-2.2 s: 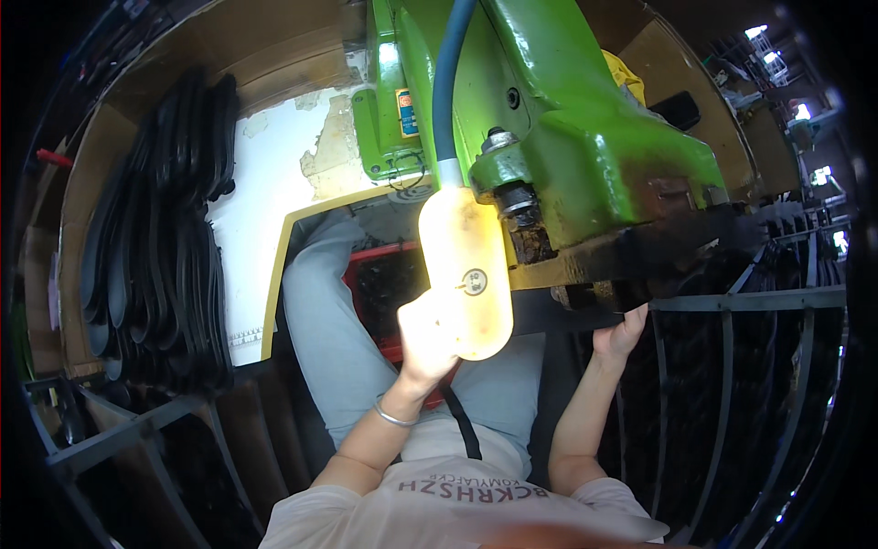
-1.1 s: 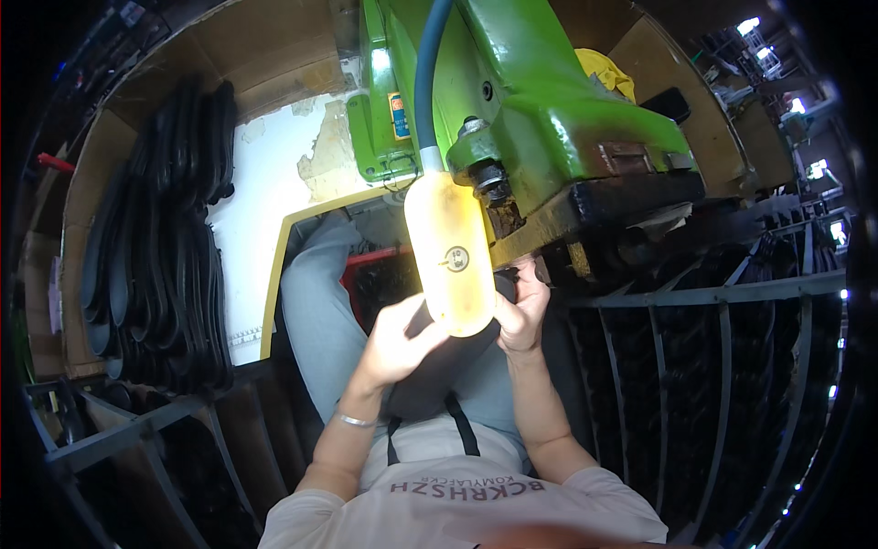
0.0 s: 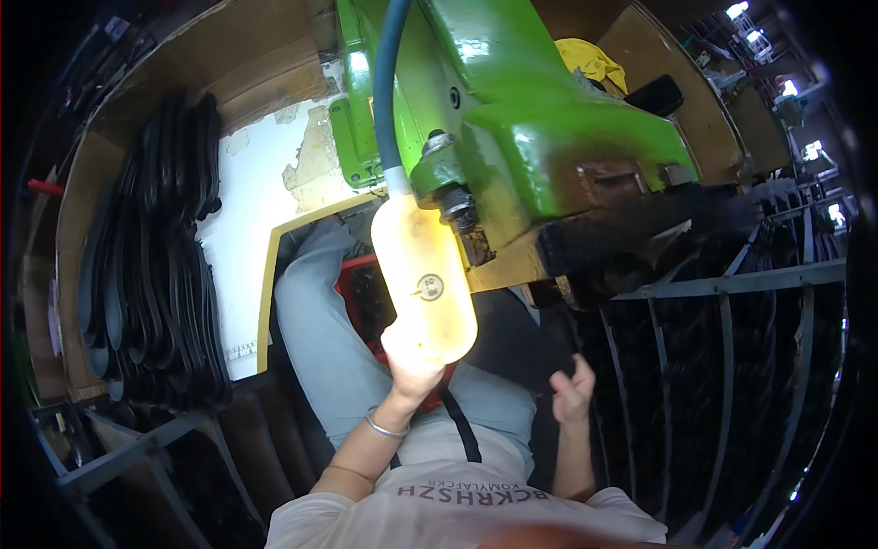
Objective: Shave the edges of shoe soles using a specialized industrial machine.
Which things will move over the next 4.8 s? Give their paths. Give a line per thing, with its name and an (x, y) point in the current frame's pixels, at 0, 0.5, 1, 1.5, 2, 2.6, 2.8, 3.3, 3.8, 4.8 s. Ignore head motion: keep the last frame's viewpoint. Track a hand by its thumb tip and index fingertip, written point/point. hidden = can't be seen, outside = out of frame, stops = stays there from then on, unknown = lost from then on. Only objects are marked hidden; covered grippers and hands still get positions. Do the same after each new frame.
black shoe sole: (505, 336) (508, 316) (527, 322) (497, 312) (397, 333) (462, 348) (454, 343) (464, 360) (512, 338) (479, 322)
left hand: (455, 323)/(445, 305) (446, 318)/(440, 301) (481, 303)/(478, 285) (415, 306)/(411, 291) (308, 315)/(311, 307) (447, 365)/(435, 352) (452, 326)/(439, 302) (447, 323)/(441, 306) (463, 318)/(456, 304) (469, 315)/(461, 301)
right hand: (554, 377)/(558, 352) (611, 262)/(609, 250) (592, 324)/(595, 305) (591, 256)/(591, 237) (489, 295)/(496, 266) (476, 301)/(494, 290) (497, 288)/(515, 287) (468, 301)/(494, 290) (549, 377)/(555, 351) (508, 301)/(529, 277)

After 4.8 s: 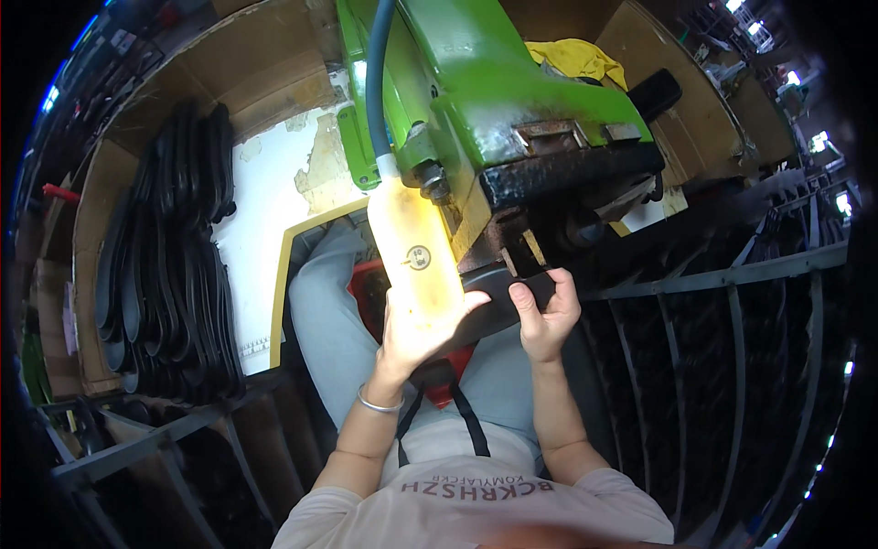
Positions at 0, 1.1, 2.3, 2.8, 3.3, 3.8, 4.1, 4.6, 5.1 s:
black shoe sole: (480, 310) (533, 268) (605, 143) hidden hidden hidden hidden hidden hidden
black shoe sole: hidden hidden hidden (195, 143) (277, 245) (458, 333) (486, 325) (490, 339) (518, 336)
left hand: (471, 304)/(463, 290) (491, 277)/(491, 258) (296, 221)/(286, 211) (224, 168)/(217, 172) (257, 334)/(259, 341) (412, 388)/(400, 388) (441, 340)/(428, 298) (476, 285)/(476, 285) (467, 308)/(465, 287)
right hand: (508, 289)/(528, 265) (519, 326)/(515, 317) (608, 214)/(613, 190) (561, 227)/(577, 209) (469, 293)/(454, 289) (529, 301)/(511, 300) (527, 345)/(531, 317) (467, 406)/(470, 372) (550, 386)/(557, 360)

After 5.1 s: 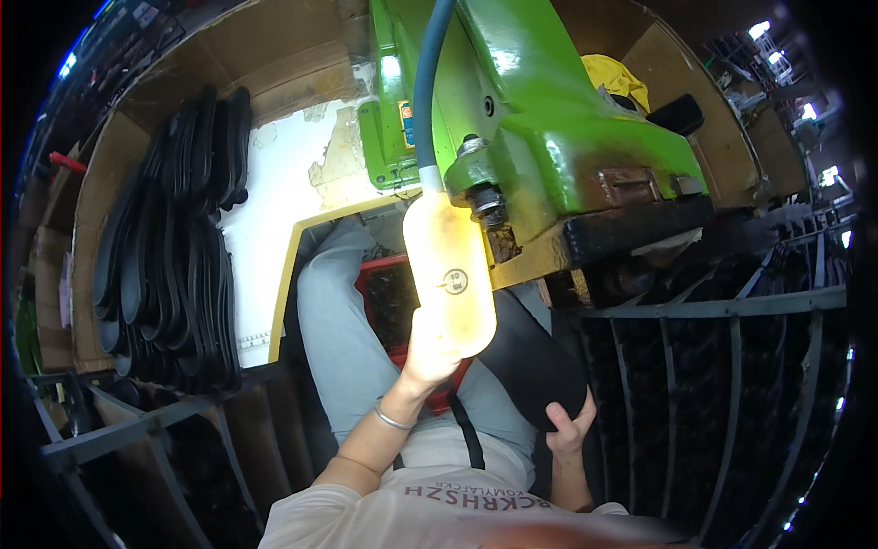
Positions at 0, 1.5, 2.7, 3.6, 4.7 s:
black shoe sole: (525, 354) (540, 328) (510, 320) (444, 336) (492, 353)
left hand: (478, 322)/(478, 301) (459, 319)/(463, 302) (448, 327)/(431, 310) (370, 348)/(359, 338) (487, 316)/(487, 300)
right hand: (552, 406)/(560, 380) (611, 320)/(622, 292) (603, 300)/(618, 268) (523, 304)/(537, 270) (481, 369)/(490, 338)

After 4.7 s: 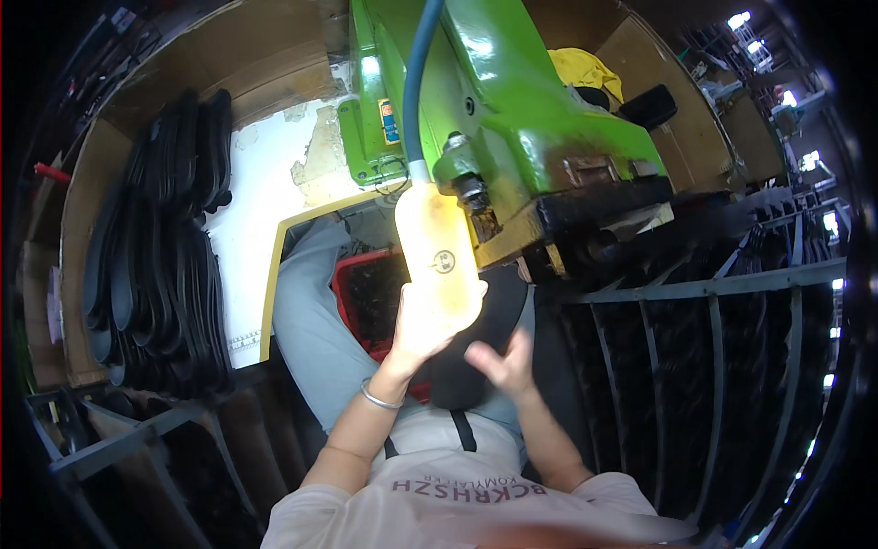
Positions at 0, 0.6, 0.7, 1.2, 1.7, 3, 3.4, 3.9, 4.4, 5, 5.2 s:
black shoe sole: (477, 338) (527, 325) (529, 311) (418, 312) (431, 354) (602, 111) (638, 136) (621, 145) hidden hidden hidden
black shoe sole: hidden hidden hidden hidden hidden hidden hidden hidden (176, 143) (443, 365) (516, 365)
left hand: (471, 302)/(469, 287) (458, 309)/(458, 292) (453, 306)/(455, 290) (349, 303)/(348, 284) (405, 383)/(397, 370) (384, 293)/(384, 288) (376, 291)/(374, 288) (376, 284)/(375, 279) (197, 181)/(183, 170) (393, 384)/(394, 326) (479, 371)/(496, 314)
right hand: (467, 354)/(474, 324) (601, 340)/(607, 320) (611, 302)/(611, 284) (526, 274)/(527, 252) (464, 284)/(465, 263) (598, 157)/(607, 148) (628, 165)/(639, 159) (583, 135)/(601, 136) (588, 201)/(613, 179) (486, 337)/(478, 324) (508, 365)/(509, 358)

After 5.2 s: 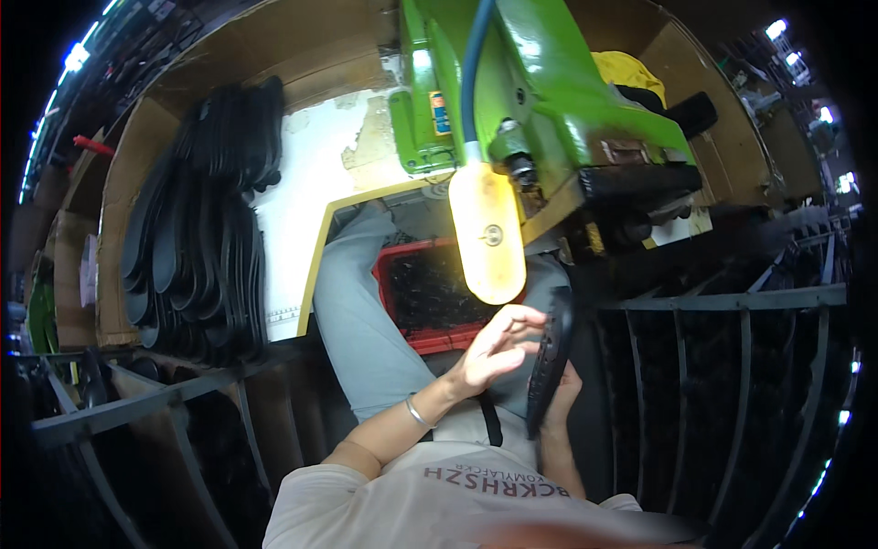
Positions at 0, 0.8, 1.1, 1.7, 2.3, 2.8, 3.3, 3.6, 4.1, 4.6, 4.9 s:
black shoe sole: (549, 360) (523, 339) (558, 326) (564, 314) (488, 306) (459, 333) (524, 345) (556, 331) (513, 313) (444, 333) (495, 350)
left hand: (513, 358)/(534, 305) (503, 291)/(504, 283) (506, 294)/(504, 281) (510, 300)/(511, 275) (423, 292)/(425, 276) (419, 358)/(420, 336) (501, 303)/(503, 295) (495, 299)/(493, 281) (448, 297)/(445, 278) (394, 345)/(381, 340) (478, 381)/(470, 375)
right hand: (541, 361)/(542, 355) (536, 390)/(544, 371) (604, 348)/(620, 325) (641, 294)/(651, 272) (606, 261)/(606, 235) (510, 275)/(519, 249) (511, 408)/(511, 386) (600, 371)/(601, 353) (605, 264)/(607, 241) (496, 288)/(508, 267) (511, 279)/(520, 255)

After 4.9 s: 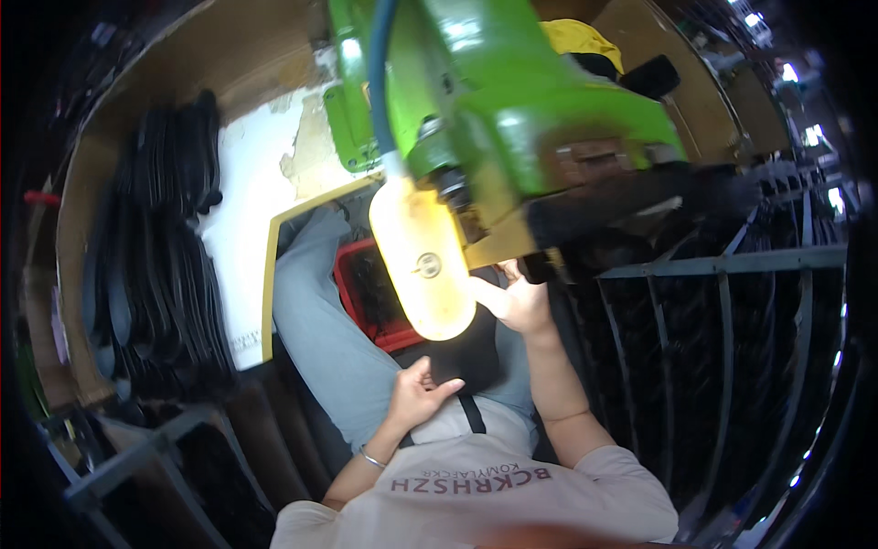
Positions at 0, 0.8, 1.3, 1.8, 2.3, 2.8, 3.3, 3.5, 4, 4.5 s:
black shoe sole: (464, 346) (569, 79) hidden hidden hidden hidden hidden hidden hidden hidden
black shoe sole: hidden hidden (291, 257) (466, 333) (482, 334) (537, 294) (434, 302) (415, 321) (459, 342) (521, 317)
left hand: (452, 380)/(443, 375) (214, 187)/(191, 187) (304, 327)/(277, 332) (448, 315)/(431, 278) (471, 292)/(468, 287) (476, 291)/(470, 289) (374, 308)/(371, 293) (348, 339)/(349, 325) (465, 297)/(461, 280) (463, 297)/(456, 282)
right hand: (465, 281)/(472, 253) (537, 125)/(519, 117) (453, 278)/(428, 279) (487, 374)/(488, 350) (492, 395)/(490, 373) (610, 272)/(622, 245) (543, 257)/(547, 225) (489, 276)/(496, 244) (472, 313)/(490, 272) (571, 357)/(575, 336)

